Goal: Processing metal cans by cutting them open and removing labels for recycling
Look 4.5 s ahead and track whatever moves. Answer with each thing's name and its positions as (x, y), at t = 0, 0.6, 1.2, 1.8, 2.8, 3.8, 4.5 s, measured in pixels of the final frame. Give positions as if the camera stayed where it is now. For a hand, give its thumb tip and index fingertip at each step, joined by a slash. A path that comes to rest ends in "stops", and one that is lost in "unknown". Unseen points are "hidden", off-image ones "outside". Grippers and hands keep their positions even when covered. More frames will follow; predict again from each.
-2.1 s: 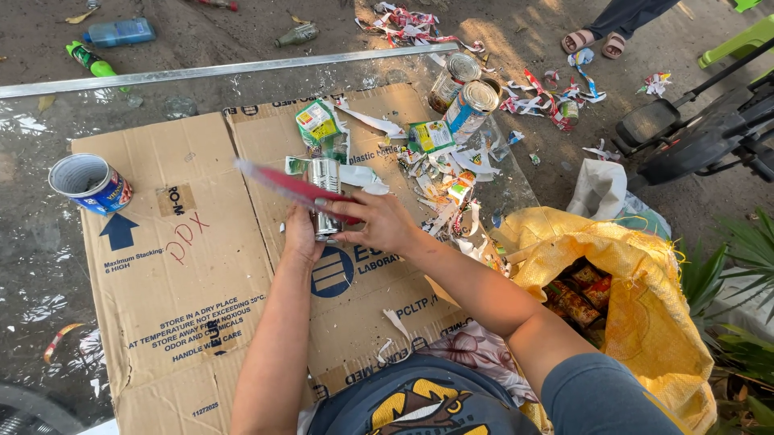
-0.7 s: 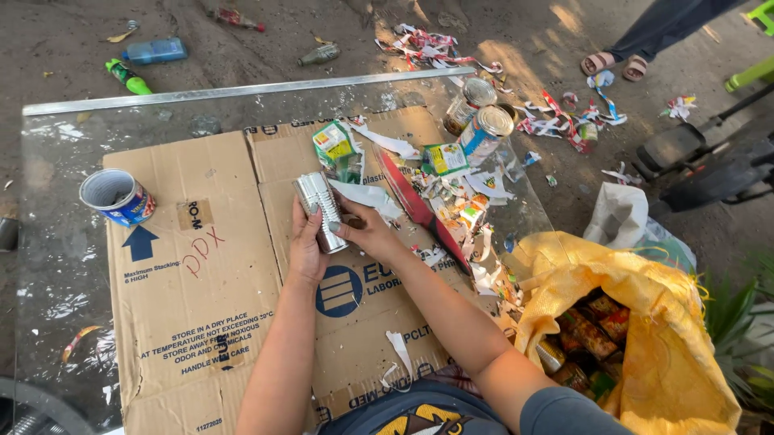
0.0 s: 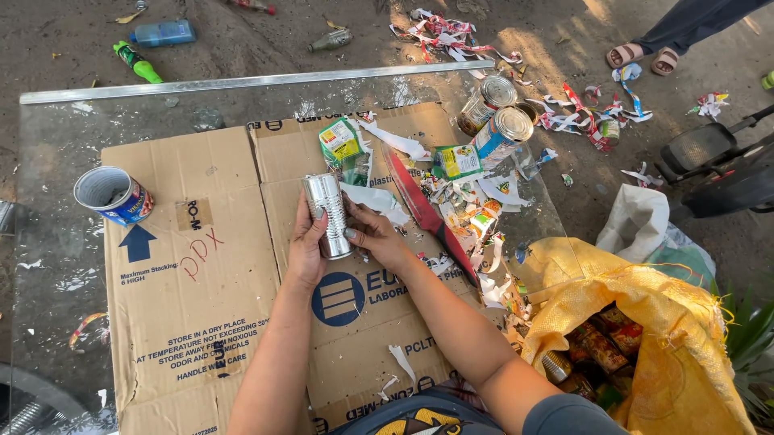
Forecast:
left hand: (322, 210)/(303, 187) (321, 207)/(304, 185) (323, 210)/(306, 185) (324, 211)/(307, 184) (328, 211)/(307, 181) (330, 212)/(308, 182) (348, 220)/(303, 183)

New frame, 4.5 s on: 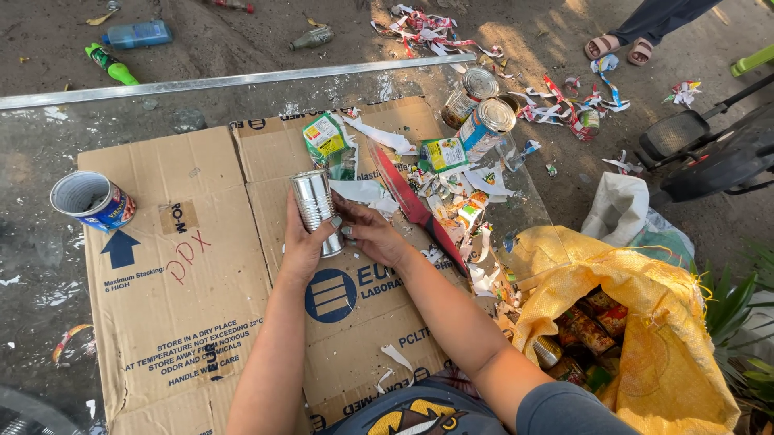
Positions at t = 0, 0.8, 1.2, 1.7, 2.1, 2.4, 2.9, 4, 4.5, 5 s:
bare ribbed silver can: (317, 213) (321, 208) (320, 208) (322, 206) (322, 208) (323, 208) (324, 204) (332, 216) (338, 233) (332, 236)
left hand: (338, 219)/(291, 183) (329, 206)/(312, 201) (333, 215)/(293, 182) (348, 229)/(292, 182) (350, 228)/(290, 180) (355, 235)/(290, 176) (346, 232)/(288, 178) (323, 210)/(302, 180) (330, 219)/(319, 181) (333, 224)/(320, 181)
right hand: (344, 233)/(334, 199) (345, 228)/(339, 192) (345, 225)/(338, 191) (350, 223)/(342, 192) (348, 226)/(341, 190) (350, 224)/(343, 191) (351, 226)/(341, 193) (340, 227)/(338, 191) (355, 214)/(343, 190) (343, 220)/(340, 188)

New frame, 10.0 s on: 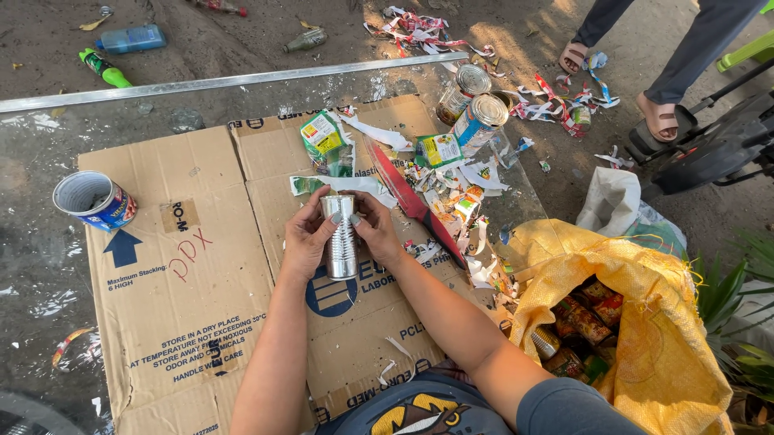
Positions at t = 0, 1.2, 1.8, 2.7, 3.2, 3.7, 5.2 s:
bare ribbed silver can: (340, 237) (339, 239) (344, 233) (347, 224) (344, 226) (343, 226) (346, 199)
left hand: (341, 218)/(327, 186) (333, 216)/(329, 189) (341, 228)/(319, 181) (337, 210)/(337, 209) (339, 210)/(334, 207) (328, 207)/(331, 212) (342, 211)/(341, 203)
right hand: (351, 217)/(345, 194) (357, 203)/(347, 195) (347, 212)/(345, 186) (348, 213)/(357, 178) (349, 213)/(355, 179) (347, 212)/(352, 179) (357, 207)/(366, 186)

